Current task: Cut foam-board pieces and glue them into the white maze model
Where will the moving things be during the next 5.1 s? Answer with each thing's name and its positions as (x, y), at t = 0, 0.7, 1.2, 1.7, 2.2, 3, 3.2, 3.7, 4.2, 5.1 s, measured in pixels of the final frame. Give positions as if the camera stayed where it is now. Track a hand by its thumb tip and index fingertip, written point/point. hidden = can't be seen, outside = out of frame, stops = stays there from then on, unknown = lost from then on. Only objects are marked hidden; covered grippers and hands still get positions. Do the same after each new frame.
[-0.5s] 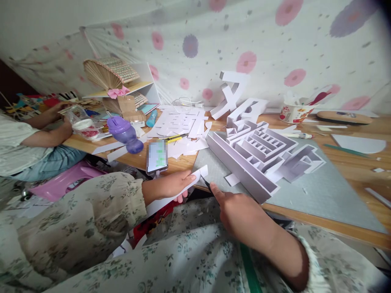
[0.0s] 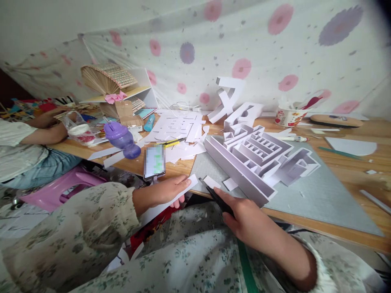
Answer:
black utility knife: (219, 200) (283, 187) (329, 177) (327, 173) (334, 182) stops
long white foam-board strip: (169, 202) (174, 124) (182, 122) stops
small white foam-board rectangle: (211, 183) (211, 183) (215, 183) (214, 189) (229, 182) (267, 190) (266, 193) (253, 189) (251, 170) hidden
left hand: (194, 181)/(189, 190) (207, 151)/(223, 146) (213, 190)/(220, 176) (220, 199)/(217, 188) (223, 169)/(224, 173) (268, 202)/(257, 185) (266, 205)/(256, 186) (242, 188)/(237, 195) (238, 170)/(235, 172) (288, 166)/(285, 169)

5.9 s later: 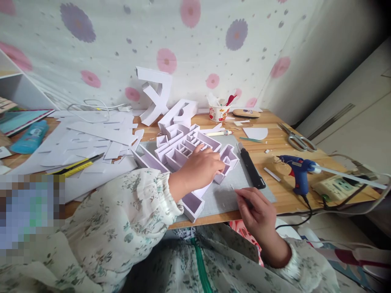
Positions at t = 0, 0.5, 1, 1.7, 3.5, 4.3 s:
blue hot glue gun: (298, 168) (298, 168) (298, 168) (298, 168) (305, 165) (250, 203)
left hand: (219, 170)/(218, 174) (219, 170)/(218, 175) (218, 169)/(218, 174) (218, 170)/(218, 174) (217, 164)/(218, 169) (184, 186)/(186, 189)
right hand: (240, 198)/(234, 195) (239, 198)/(234, 195) (228, 199)/(222, 191) (222, 198)/(216, 186) (298, 174)/(296, 171) (236, 223)/(232, 212)

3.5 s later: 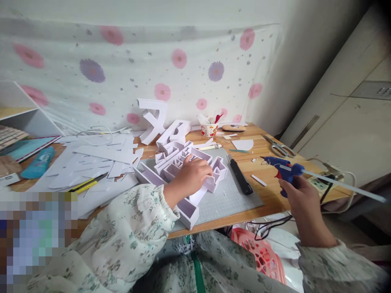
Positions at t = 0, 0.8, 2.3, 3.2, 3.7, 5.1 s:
small white foam-board rectangle: hidden (166, 197) (172, 208) (173, 226) (168, 230) (167, 230)
blue hot glue gun: (283, 169) (234, 205) hidden (232, 218) (230, 220) (229, 248)
left hand: (209, 174)/(210, 178) (179, 193)/(182, 196) (170, 202)/(175, 208) (171, 207)/(174, 209) (172, 212)/(176, 212) (173, 209)/(170, 210)
right hand: (278, 178)/(278, 176) (225, 222)/(222, 214) unknown

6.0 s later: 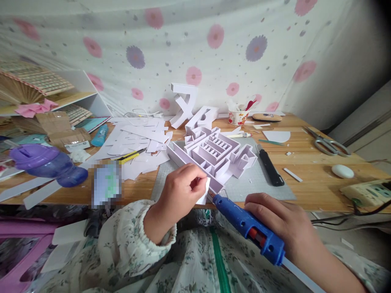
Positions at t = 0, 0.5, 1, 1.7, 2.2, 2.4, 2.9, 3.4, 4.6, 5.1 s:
small white foam-board rectangle: (204, 191) (203, 191) (206, 199) (209, 197) (209, 196) (209, 197) (208, 197) (207, 198) stops
blue hot glue gun: (246, 225) (264, 223) (268, 212) (262, 208) (263, 213) (264, 214) (267, 217) (270, 219) (275, 222) (270, 220)
left hand: (199, 178)/(202, 185) (204, 174)/(205, 176) (214, 179)/(211, 184) (218, 180)/(213, 186) (219, 179)/(213, 185) (219, 180)/(213, 186) (214, 176)/(210, 181) (209, 177)/(209, 181) (204, 176)/(206, 179) (205, 175)/(207, 179)
right hand: (250, 218)/(243, 214) (257, 223)/(250, 215) (250, 218)/(252, 223) (242, 217)/(242, 217) (244, 219)/(244, 220) (244, 217)/(244, 219) (248, 217)/(250, 224) (248, 217)/(256, 227) (255, 221)/(252, 219) (255, 221)/(250, 221)

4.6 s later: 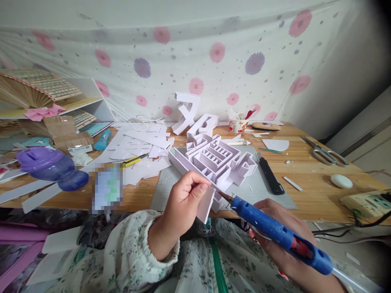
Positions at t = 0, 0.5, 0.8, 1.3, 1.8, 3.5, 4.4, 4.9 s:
small white foam-board rectangle: (206, 204) (207, 204) (207, 203) (207, 204) (206, 202) (204, 193) stops
blue hot glue gun: (276, 231) (272, 229) (271, 227) (272, 227) (269, 231) (264, 235) (263, 231) (263, 235)
left hand: (206, 183)/(208, 186) (208, 182)/(209, 186) (208, 182)/(210, 186) (207, 182)/(209, 186) (209, 181)/(208, 186) (202, 175)/(202, 178) unknown
right hand: (256, 230)/(254, 227) (256, 229)/(252, 229) (255, 227)/(254, 228) (254, 226)/(257, 231) (255, 231)/(257, 234) (254, 236)/(258, 245) (247, 232)/(251, 239) (250, 235)/(254, 243)

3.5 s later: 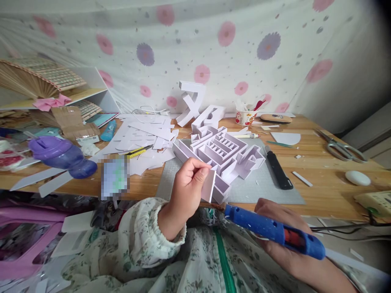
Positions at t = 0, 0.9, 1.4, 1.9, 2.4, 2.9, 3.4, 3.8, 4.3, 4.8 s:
blue hot glue gun: (270, 229) (270, 225) (269, 228) (271, 227) (276, 226) (275, 226) (276, 226) stops
right hand: (260, 229)/(263, 238) (252, 225)/(257, 231) (256, 228)/(259, 236) (256, 228)/(259, 235) (258, 224)/(259, 232) (258, 224)/(261, 232) (258, 224)/(262, 233) (258, 221)/(260, 229) (259, 224)/(262, 231) (260, 224)/(261, 228)

